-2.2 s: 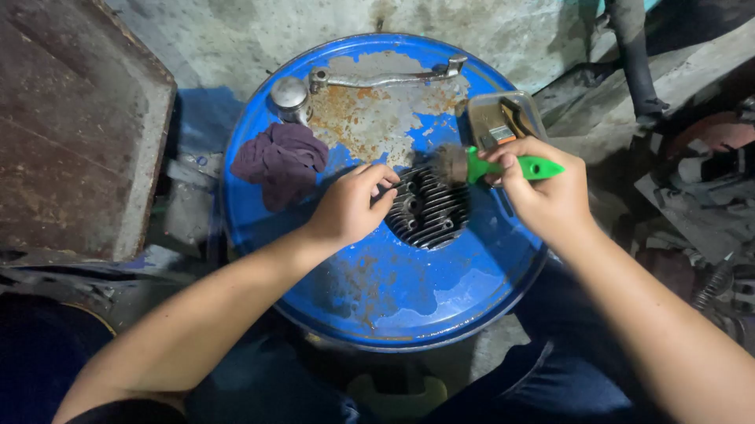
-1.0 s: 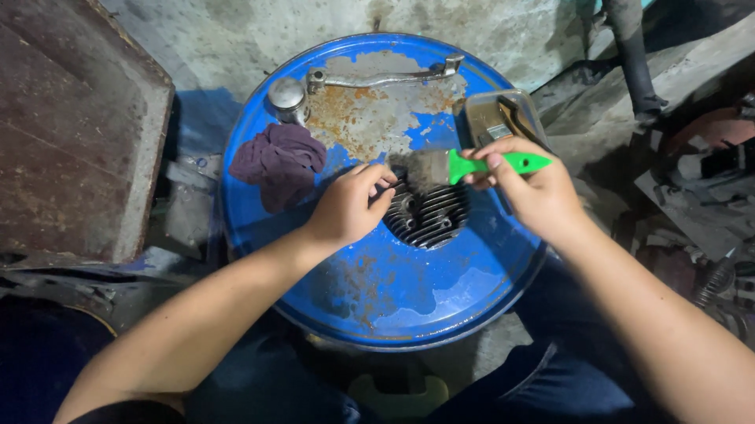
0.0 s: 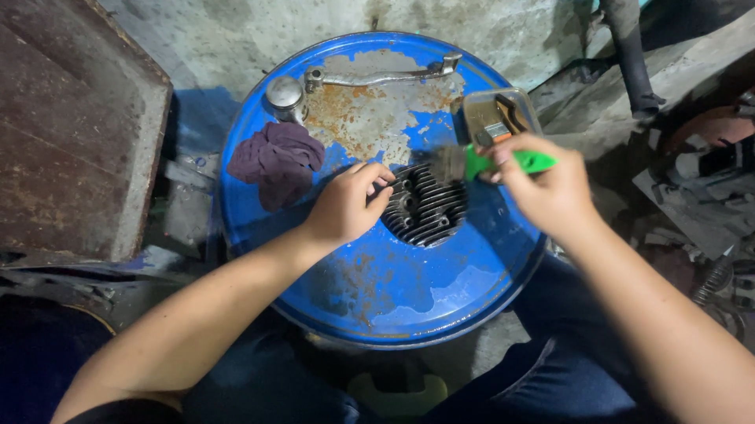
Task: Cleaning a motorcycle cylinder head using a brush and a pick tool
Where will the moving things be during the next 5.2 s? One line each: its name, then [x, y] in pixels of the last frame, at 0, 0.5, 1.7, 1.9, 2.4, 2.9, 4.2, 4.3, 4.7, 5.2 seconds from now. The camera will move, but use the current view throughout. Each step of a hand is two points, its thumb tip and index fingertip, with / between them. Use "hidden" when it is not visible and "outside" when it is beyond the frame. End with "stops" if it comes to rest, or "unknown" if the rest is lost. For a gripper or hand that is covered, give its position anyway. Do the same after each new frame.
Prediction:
green-handled paintbrush: [488, 163] [484, 179] [487, 174] [503, 164] [508, 175] [499, 220] [524, 210] [527, 214] [529, 213] [512, 229]
right hand: [498, 154]/[493, 156] [478, 181]/[487, 184] [481, 174]/[487, 176] [506, 160]/[510, 166] [506, 172]/[511, 177] [495, 229]/[499, 232] [524, 219]/[523, 218] [527, 224]/[525, 223] [531, 220]/[527, 223] [515, 235]/[516, 241]

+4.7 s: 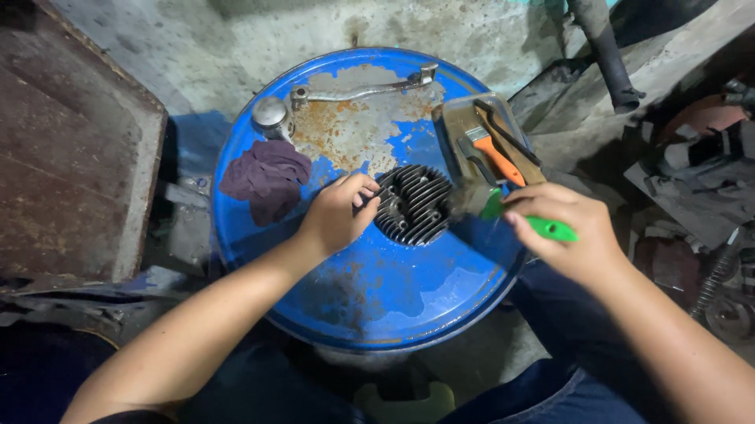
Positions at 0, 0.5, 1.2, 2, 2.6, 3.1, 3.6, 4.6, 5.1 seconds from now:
green-handled paintbrush: [506, 212] [491, 228] [489, 219] [477, 216] [478, 212] [468, 217] [467, 217] [503, 212] [497, 216]
right hand: [508, 219]/[506, 222] [493, 234]/[496, 240] [500, 213]/[497, 225] [481, 213]/[482, 218] [477, 208]/[476, 214] [471, 210]/[467, 219] [473, 209]/[466, 219] [510, 192]/[507, 209] [502, 202]/[505, 224]

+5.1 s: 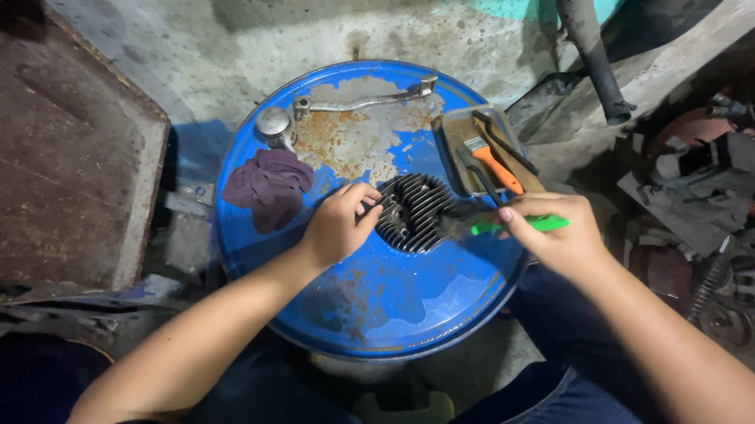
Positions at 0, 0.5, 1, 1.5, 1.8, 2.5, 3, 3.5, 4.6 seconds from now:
green-handled paintbrush: [498, 225] [490, 241] [489, 236] [523, 149] [499, 141] [500, 179] [471, 218] [467, 221] [495, 241]
right hand: [502, 211]/[506, 232] [482, 244]/[487, 252] [488, 244]/[494, 248] [522, 159]/[520, 145] [495, 148]/[495, 137] [521, 162]/[511, 171] [485, 214]/[473, 212] [476, 224]/[468, 218] [501, 243]/[506, 251]

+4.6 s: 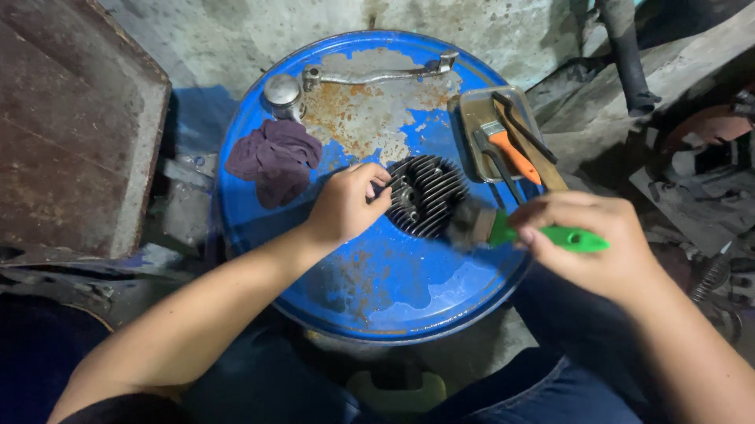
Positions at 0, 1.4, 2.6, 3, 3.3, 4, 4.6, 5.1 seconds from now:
green-handled paintbrush: [514, 231] [497, 255] [505, 229] [507, 225] [506, 229] [518, 211] [515, 208] [524, 195]
left hand: [386, 189]/[387, 183] [389, 190]/[386, 182] [388, 191]/[385, 183] [390, 190]/[386, 181] [389, 189]/[386, 181] [388, 190]/[388, 181] [416, 189]/[422, 177] [419, 195]/[426, 182]
right hand: [521, 234]/[525, 243] [499, 254]/[504, 266] [509, 220]/[506, 231] [504, 228]/[503, 231] [513, 217]/[508, 229] [524, 198]/[527, 211] [526, 192]/[524, 207] [531, 182]/[534, 200]

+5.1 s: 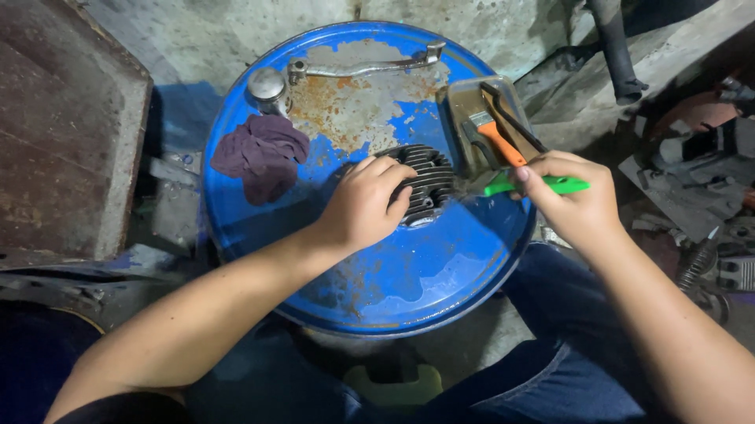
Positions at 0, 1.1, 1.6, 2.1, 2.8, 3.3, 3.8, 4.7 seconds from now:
green-handled paintbrush: [512, 185] [510, 182] [497, 188] [498, 191] [488, 169] [488, 143] [492, 148] [493, 166]
left hand: [408, 187]/[414, 174] [414, 200]/[416, 186] [409, 194]/[415, 180] [409, 193]/[414, 180] [392, 136]/[398, 128] [393, 177]/[395, 161] [386, 202]/[387, 190] [388, 217]/[388, 204]
right hand: [519, 171]/[522, 190] [522, 164]/[516, 185] [508, 173]/[509, 189] [504, 178]/[509, 200] [478, 156]/[484, 144] [463, 132]/[464, 135] [467, 137]/[465, 138] [466, 157]/[465, 153]

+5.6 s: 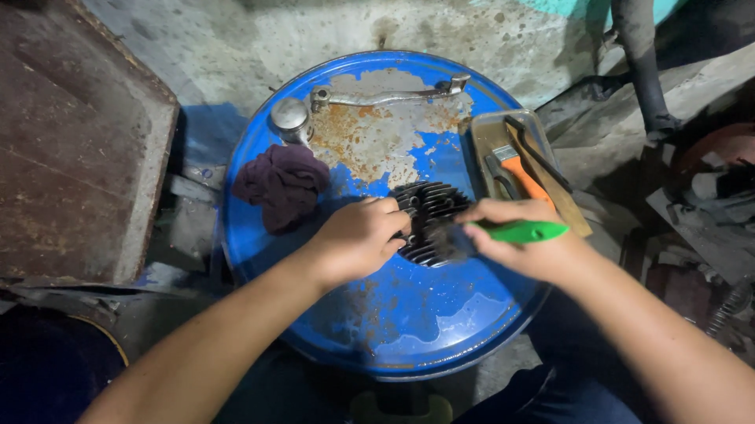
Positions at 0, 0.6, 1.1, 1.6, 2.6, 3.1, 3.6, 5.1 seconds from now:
green-handled paintbrush: [491, 234] [494, 237] [496, 232] [547, 199] [521, 139] [595, 123] [618, 119] [587, 129]
right hand: [457, 229]/[456, 225] [466, 231]/[467, 230] [468, 237]/[456, 218] [522, 191]/[512, 183] [511, 127]/[514, 128] [615, 91]/[570, 101] [680, 89]/[606, 106] [622, 90]/[561, 117]

